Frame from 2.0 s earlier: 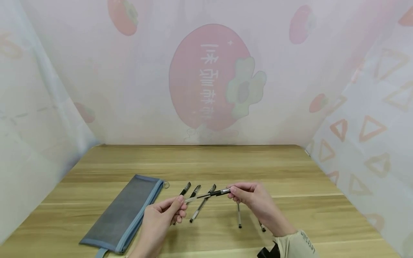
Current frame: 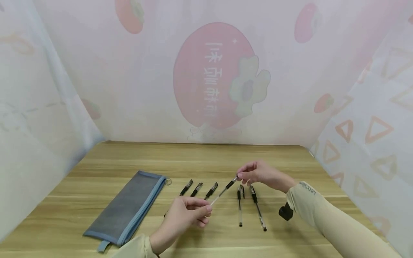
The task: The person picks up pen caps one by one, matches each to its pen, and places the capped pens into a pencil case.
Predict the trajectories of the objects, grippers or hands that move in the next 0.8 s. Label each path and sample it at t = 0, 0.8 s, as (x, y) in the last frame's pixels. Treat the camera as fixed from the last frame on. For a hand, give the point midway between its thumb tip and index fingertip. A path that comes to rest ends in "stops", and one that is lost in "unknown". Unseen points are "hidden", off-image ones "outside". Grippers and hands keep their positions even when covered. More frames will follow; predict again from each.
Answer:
left hand: (206, 206) (211, 214)

